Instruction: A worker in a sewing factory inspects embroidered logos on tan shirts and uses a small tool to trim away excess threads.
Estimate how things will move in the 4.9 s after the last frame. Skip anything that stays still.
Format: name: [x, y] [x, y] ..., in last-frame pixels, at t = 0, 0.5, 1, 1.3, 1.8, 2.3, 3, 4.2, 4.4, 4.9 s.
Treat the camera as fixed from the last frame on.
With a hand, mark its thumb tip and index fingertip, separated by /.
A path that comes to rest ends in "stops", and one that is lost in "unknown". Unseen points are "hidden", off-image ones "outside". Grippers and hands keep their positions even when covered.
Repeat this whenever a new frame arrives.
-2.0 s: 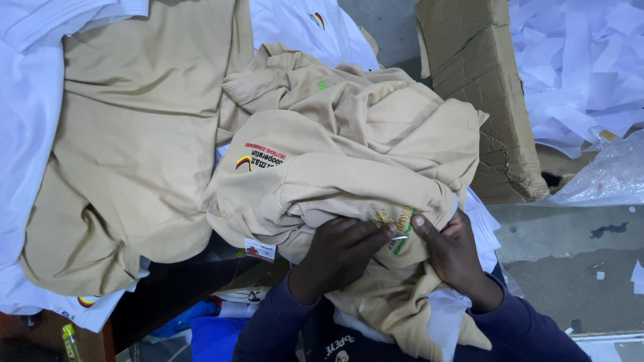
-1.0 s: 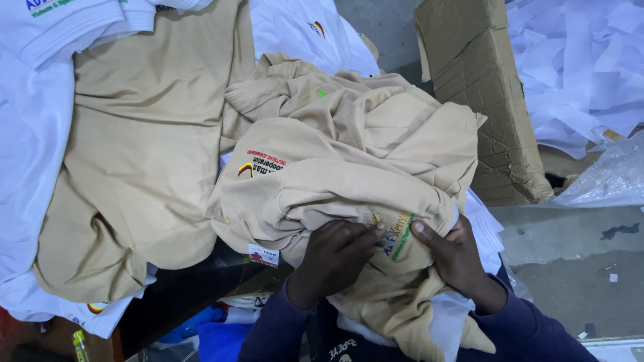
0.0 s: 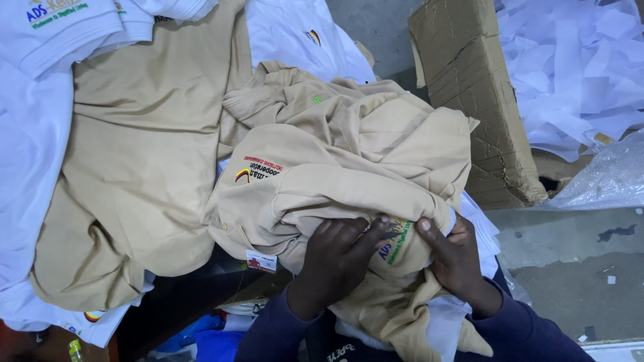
small thread snips: [368, 228] [366, 228] [371, 227] [371, 227] [371, 227] [368, 226] [374, 224] [378, 226] stops
left hand: [380, 240]/[386, 218] [376, 239]/[386, 220] [381, 239]/[390, 220] [377, 237]/[387, 219] [378, 238]/[390, 223] [379, 239]/[390, 221] [378, 240]/[390, 219] [383, 242]/[390, 226] stops
right hand: [421, 220]/[407, 200] [421, 218]/[407, 200] [420, 218]/[403, 200] [421, 219]/[408, 201] [421, 209]/[409, 210] [417, 210]/[409, 213] [418, 211]/[410, 212] stops

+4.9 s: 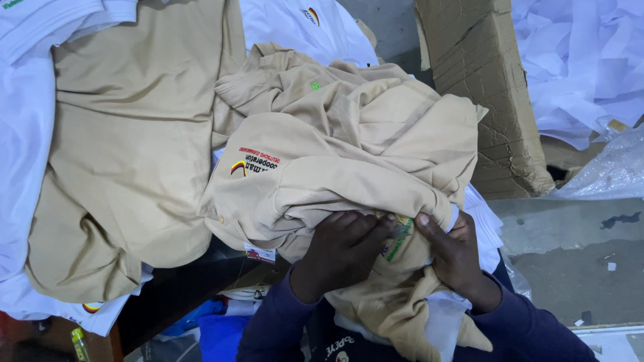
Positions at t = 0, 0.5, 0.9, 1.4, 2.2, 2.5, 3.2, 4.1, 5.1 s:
tan embroidered polo shirt: [354, 201] [353, 203] [355, 203] [348, 215] [356, 249] [344, 255] [343, 247] [363, 240] [357, 235]
small thread snips: [380, 221] [376, 220] [377, 221] [304, 304] hidden hidden [309, 306] [315, 296] [359, 266]
left hand: [386, 238]/[393, 224] [379, 239]/[389, 224] [378, 238]/[389, 220] [340, 328]/[353, 292] [384, 347]/[414, 326] [396, 340]/[420, 318] [327, 312]/[361, 284] [311, 308]/[326, 294] [358, 276]/[349, 251]
right hand: [419, 206]/[412, 212] [417, 207]/[409, 215] [418, 208]/[411, 216] [408, 228]/[389, 191] [485, 273]/[538, 267] [397, 287]/[390, 267] [429, 247]/[419, 235] [419, 243]/[423, 232] [422, 257]/[418, 244]

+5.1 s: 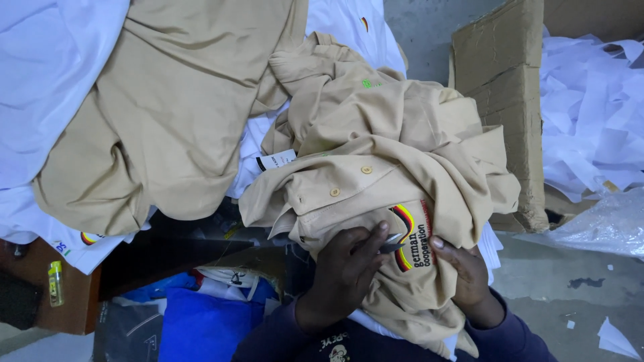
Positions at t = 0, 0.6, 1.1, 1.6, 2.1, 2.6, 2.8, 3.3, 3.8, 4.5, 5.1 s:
tan embroidered polo shirt: [382, 221] [381, 221] [381, 218] [380, 218] [381, 217] [381, 209] stops
small thread snips: [388, 244] [388, 239] [383, 231] [379, 224] [381, 223] [390, 226] [403, 235] [388, 224] [382, 223] [385, 221] [379, 226]
left hand: [383, 255]/[385, 227] [388, 249]/[385, 222] [380, 238]/[377, 218] [371, 232]/[373, 215] [375, 230]/[378, 213] [388, 235]/[392, 197] [399, 244]/[406, 213] [382, 236]/[406, 218] [387, 233]/[398, 215] [388, 229]/[397, 214] [380, 231]/[398, 223]
right hand: [432, 258]/[432, 244] [431, 252]/[432, 231] [432, 267]/[432, 254] [434, 258]/[428, 225] [435, 256]/[426, 221] [443, 232]/[445, 196] [454, 224]/[450, 192] [450, 231]/[450, 196] [444, 236]/[453, 200] [436, 236]/[446, 199] [439, 236]/[443, 207]

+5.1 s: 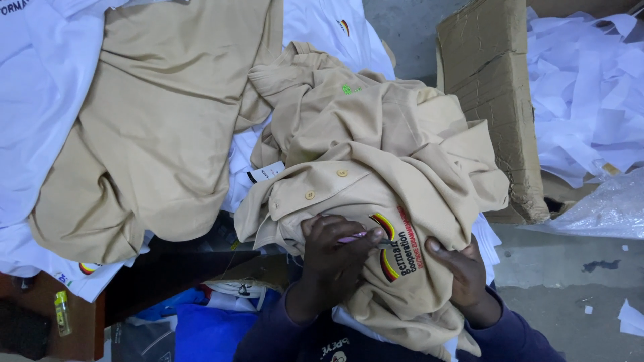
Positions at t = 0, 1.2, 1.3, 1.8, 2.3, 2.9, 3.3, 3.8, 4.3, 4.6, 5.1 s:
small thread snips: [362, 237] [365, 236] [369, 234] [398, 291] [388, 284] [390, 276] [390, 277] [393, 280] [394, 282] [395, 281] [391, 276]
left hand: [365, 242]/[380, 234] [375, 240]/[382, 230] [368, 237]/[383, 227] [395, 297]/[398, 275] [387, 293]/[391, 268] [384, 278]/[399, 266] [381, 288]/[393, 269] [386, 290]/[392, 267] [387, 292]/[392, 267] [390, 291]/[394, 265] [382, 281]/[390, 264]
right hand: [428, 240]/[431, 210] [422, 246]/[430, 207] [424, 256]/[420, 241] [423, 247]/[417, 214] [409, 262]/[408, 226] [410, 253]/[407, 221] stops

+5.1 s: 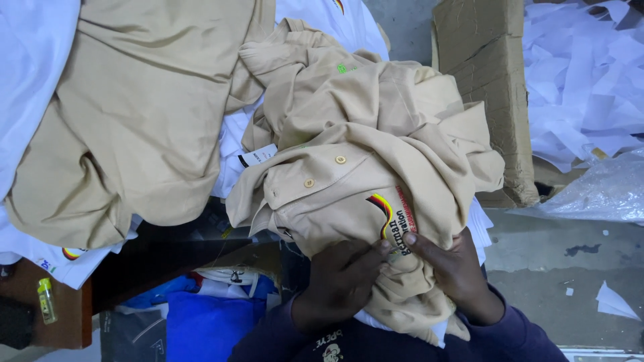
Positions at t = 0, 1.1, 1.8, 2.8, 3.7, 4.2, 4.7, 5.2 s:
small thread snips: [386, 255] [401, 257] [398, 243] [408, 230] [402, 229] [381, 236] hidden hidden
left hand: [377, 262]/[386, 244] [391, 273]/[402, 245] [399, 252]/[401, 225] [396, 238]/[410, 220] [396, 233]/[409, 219] [396, 250]/[388, 212] [360, 208]/[368, 172] [345, 232]/[348, 196]
right hand: [405, 235]/[406, 199] [432, 229]/[417, 211] [426, 219]/[423, 188] [427, 219]/[431, 181] [428, 222]/[435, 182] [424, 246]/[432, 222] [425, 238]/[430, 218] [428, 247]/[432, 226]

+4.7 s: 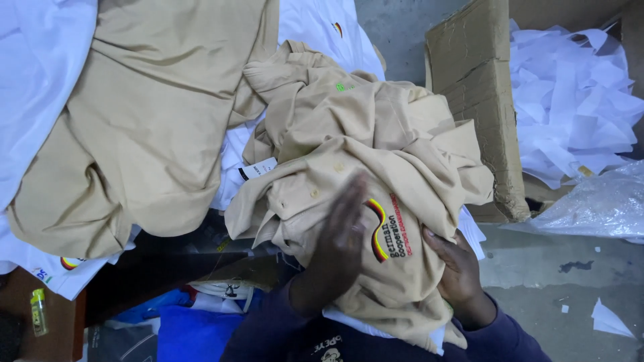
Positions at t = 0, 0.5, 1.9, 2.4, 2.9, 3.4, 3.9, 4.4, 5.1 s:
tan embroidered polo shirt: [360, 216] [358, 218] [365, 222] [358, 220] [353, 217] [348, 222] [394, 174] stops
tan embroidered polo shirt: hidden hidden hidden hidden outside [72, 66] [245, 197] [305, 205] [310, 213]
tan embroidered polo shirt: hidden hidden hidden hidden hidden outside [191, 37] [338, 101] [246, 68]
left hand: [357, 219]/[366, 185] [343, 242]/[346, 208] [319, 221]/[330, 193] [180, 111]/[188, 98] outside [216, 168]/[218, 166] [392, 295]/[389, 293] [297, 143]/[335, 114] [127, 59]/[122, 29]
right hand: [420, 250]/[425, 230] [423, 260]/[427, 238] [361, 272]/[359, 210] [357, 252]/[344, 217] [361, 230]/[351, 215] [359, 227]/[347, 217] [398, 232]/[385, 223] [362, 271]/[372, 271] [475, 259]/[426, 240]

